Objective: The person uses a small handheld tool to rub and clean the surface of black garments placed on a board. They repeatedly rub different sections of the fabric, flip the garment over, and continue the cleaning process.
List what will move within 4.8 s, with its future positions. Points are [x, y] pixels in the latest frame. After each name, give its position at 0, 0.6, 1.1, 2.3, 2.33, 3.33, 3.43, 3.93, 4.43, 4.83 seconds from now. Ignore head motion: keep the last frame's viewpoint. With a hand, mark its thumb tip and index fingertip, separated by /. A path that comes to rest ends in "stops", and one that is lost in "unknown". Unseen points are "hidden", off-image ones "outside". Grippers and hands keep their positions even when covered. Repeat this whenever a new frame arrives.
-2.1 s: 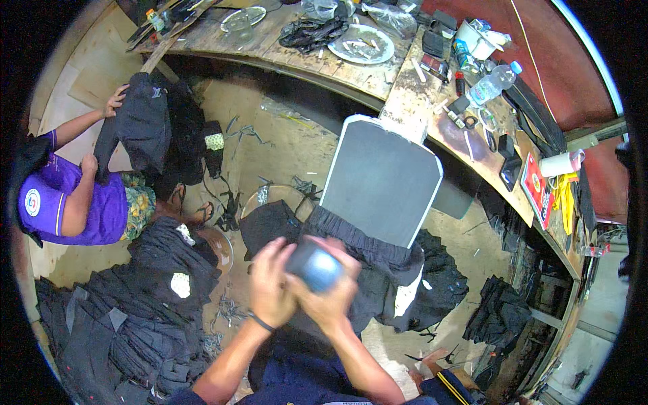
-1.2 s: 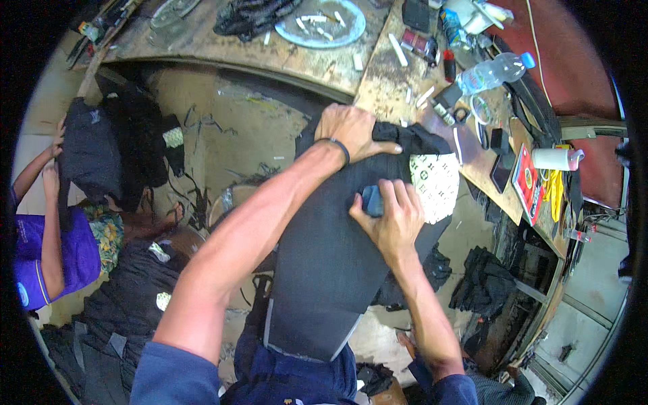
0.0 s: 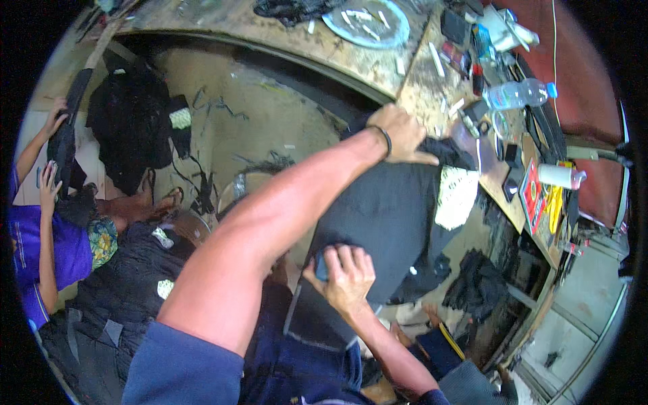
blue handheld scrubbing block: [324, 266] [451, 197] [351, 347] [355, 256] [364, 238] [369, 227] [366, 224] [353, 298] [460, 200] [344, 325]
black shorts with white patterned pocket: [380, 223] [379, 223] [301, 311] [345, 236] [344, 243] [348, 213] [345, 211] [363, 216] [368, 223] [326, 294]
left hand: [434, 166]/[404, 138] [427, 134]/[406, 98] [244, 302]/[244, 296] [417, 225]/[407, 185] [418, 224]/[407, 183] [428, 197]/[411, 157] [429, 193]/[411, 154] [427, 192]/[408, 153] [417, 177]/[416, 134] [285, 301]/[284, 281]
right hand: [316, 257]/[332, 252] [423, 197]/[445, 191] [335, 346]/[350, 333] [308, 296]/[323, 296] [312, 294]/[327, 293] [347, 235]/[376, 224] [346, 227]/[373, 220] [345, 283]/[362, 272] [440, 192]/[467, 193] [325, 311]/[357, 304]

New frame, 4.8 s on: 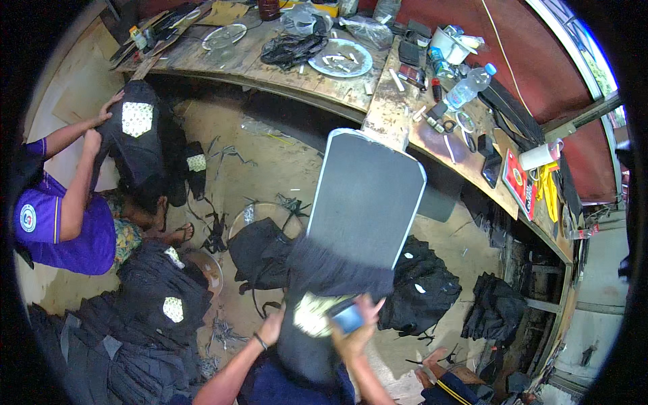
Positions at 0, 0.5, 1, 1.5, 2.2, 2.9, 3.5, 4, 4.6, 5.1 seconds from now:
blue handheld scrubbing block: [346, 317] [377, 297] [424, 184] [416, 171] [346, 192] [369, 198] [362, 254] [405, 320] [429, 357] [383, 363]
black shorts with white patterned pocket: [329, 299] [335, 287] [357, 222] [345, 213] [365, 216] [355, 221] [367, 215] [325, 276] [425, 321] [424, 305]
left hand: [290, 316]/[290, 297] [330, 248]/[300, 234] [371, 190]/[362, 160] [363, 187]/[351, 179] [383, 176]/[354, 113] [382, 170]/[352, 125] [387, 172]/[373, 117] [296, 291]/[282, 270] [363, 339]/[356, 319] [283, 244]/[285, 236]
right hand: [326, 305]/[357, 290] [348, 295]/[390, 286] [409, 171]/[441, 174] [397, 169]/[428, 168] [326, 216]/[343, 194] [352, 225]/[369, 211] [350, 254]/[363, 236] [366, 292]/[360, 282] [438, 346]/[452, 354] [353, 370]/[360, 364]

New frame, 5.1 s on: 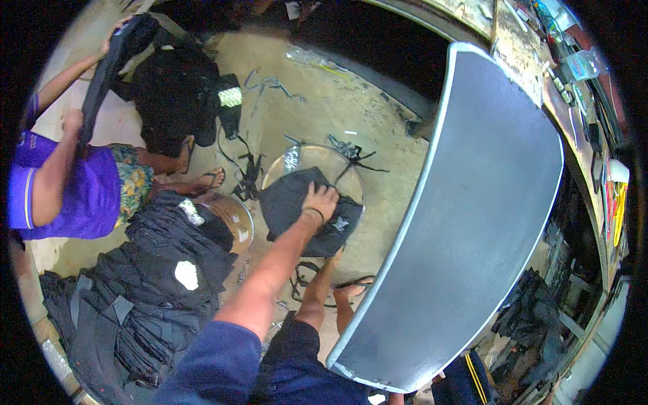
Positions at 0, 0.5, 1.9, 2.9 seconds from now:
blue handheld scrubbing block: [425, 367] [361, 366] [497, 254] [440, 227]
black shorts with white patterned pocket: [481, 303] [484, 283] stops
black shorts with gray logo: [307, 211] [275, 221] [503, 200] [488, 149]
left hand: [332, 200]/[336, 190] [263, 269]/[268, 266] [512, 213]/[505, 171] [502, 111]/[494, 96]
right hand: [386, 361]/[394, 354] [357, 363]/[369, 345] [504, 236]/[510, 233] [418, 218]/[453, 201]

